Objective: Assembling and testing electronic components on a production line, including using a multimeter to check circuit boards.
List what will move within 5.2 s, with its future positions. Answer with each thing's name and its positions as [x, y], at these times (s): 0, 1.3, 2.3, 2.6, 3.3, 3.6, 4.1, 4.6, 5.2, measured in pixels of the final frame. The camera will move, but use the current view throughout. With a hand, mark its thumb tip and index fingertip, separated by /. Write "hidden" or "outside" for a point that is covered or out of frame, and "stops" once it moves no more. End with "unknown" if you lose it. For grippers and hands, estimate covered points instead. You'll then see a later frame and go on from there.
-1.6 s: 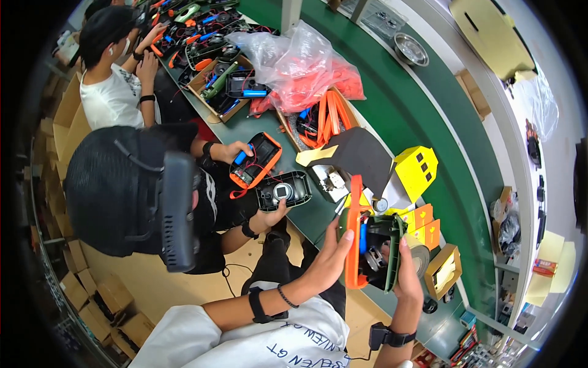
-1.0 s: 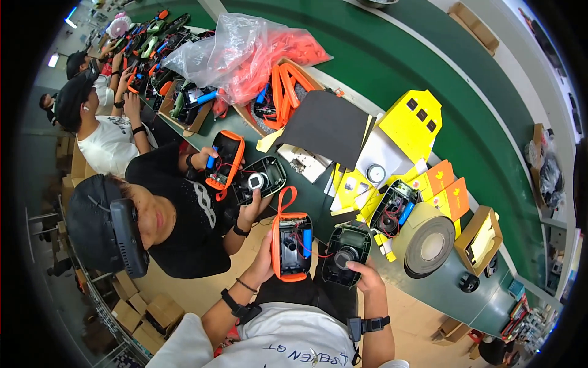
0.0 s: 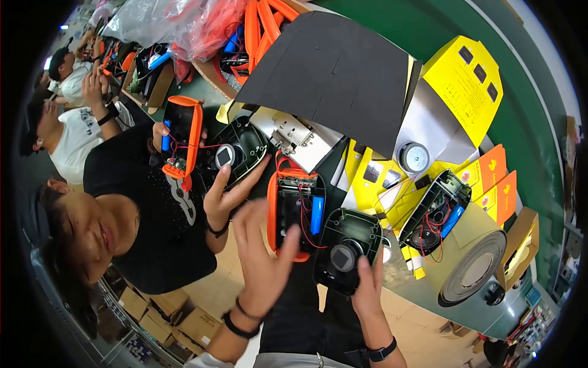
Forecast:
dark green speaker housing half: [348, 250] [386, 198] [365, 183] stops
round speaker driver: [345, 257] [304, 235] [337, 238] [337, 233] stops
small black foam pad with yellow backing: hidden hidden [354, 228] [359, 221] [377, 266] [348, 315] outside outside outside
left hand: [297, 232]/[286, 210] [301, 257]/[295, 211] [333, 260]/[351, 238] [329, 254]/[349, 237] [340, 275]/[351, 235] [332, 324]/[350, 299] outside outside outside
right hand: [358, 258]/[366, 235] [373, 232]/[413, 206] [369, 241]/[379, 238] [363, 237]/[376, 218] [368, 278]/[378, 274] [358, 322]/[383, 308] outside outside outside

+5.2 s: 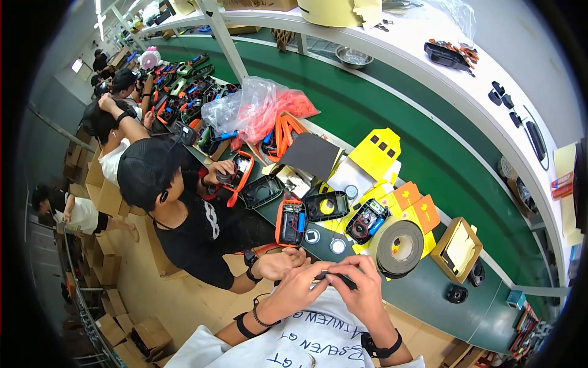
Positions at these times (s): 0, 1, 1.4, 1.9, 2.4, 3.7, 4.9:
small black foam pad with yellow backing: [334, 277] [335, 279] [335, 286] [324, 278] [263, 195] hidden [235, 168]
left hand: [329, 280]/[333, 266] [330, 283]/[335, 268] [334, 290]/[339, 273] [322, 285]/[329, 262] [275, 207]/[258, 191] [310, 242]/[315, 225] [303, 241]/[314, 222]
right hand: [331, 279]/[333, 271] [333, 280]/[337, 272] [337, 286]/[342, 278] [352, 287]/[359, 280] [337, 274]/[340, 267] [324, 244]/[326, 241] [318, 242]/[322, 236]

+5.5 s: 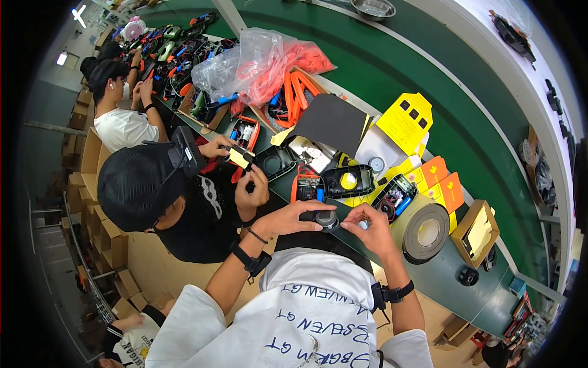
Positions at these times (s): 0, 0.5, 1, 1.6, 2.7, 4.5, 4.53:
dark green speaker housing half: [348, 181] [348, 181] [348, 181] [348, 181] [338, 206] [332, 203] [332, 203]
round speaker driver: [326, 219] [322, 218] [321, 218] [318, 213] [301, 202] [330, 210] [330, 211]
left hand: [322, 231]/[336, 210] [317, 231]/[333, 209] [317, 231]/[333, 210] [316, 227]/[328, 206] [306, 215]/[307, 192] [336, 230]/[333, 238] [335, 229]/[334, 237]
right hand: [345, 225]/[351, 218] [342, 224]/[346, 215] [340, 222]/[345, 210] [356, 204]/[356, 193] [358, 216]/[352, 212] [348, 217]/[335, 204] [348, 218]/[334, 205]

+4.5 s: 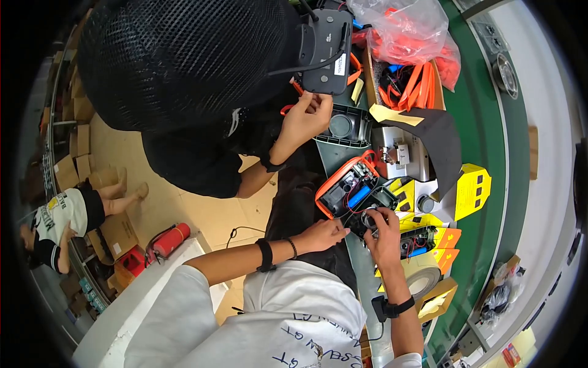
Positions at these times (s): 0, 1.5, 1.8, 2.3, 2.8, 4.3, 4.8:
left hand: [349, 231]/[339, 235] [348, 227]/[341, 233] [348, 227]/[340, 233] [328, 187]/[325, 176] [330, 190]/[325, 180] [342, 207]/[352, 191] [344, 207]/[354, 193]
right hand: [373, 232]/[371, 213] [372, 223]/[375, 206] [372, 224]/[373, 206] [365, 222]/[383, 221] [366, 222]/[374, 215] [370, 226]/[392, 199] [364, 212]/[390, 187]

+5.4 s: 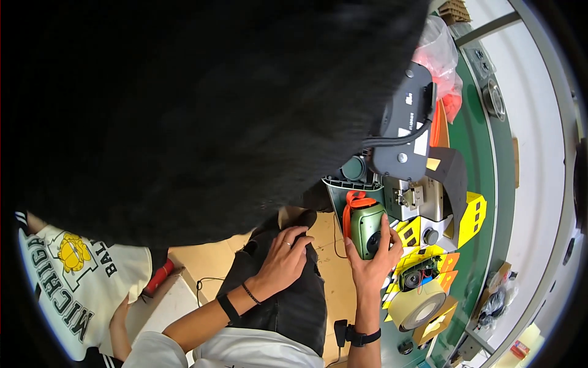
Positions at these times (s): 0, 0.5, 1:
left hand: [304, 252]/[312, 240] [320, 245]/[323, 226] [340, 228]/[340, 212]

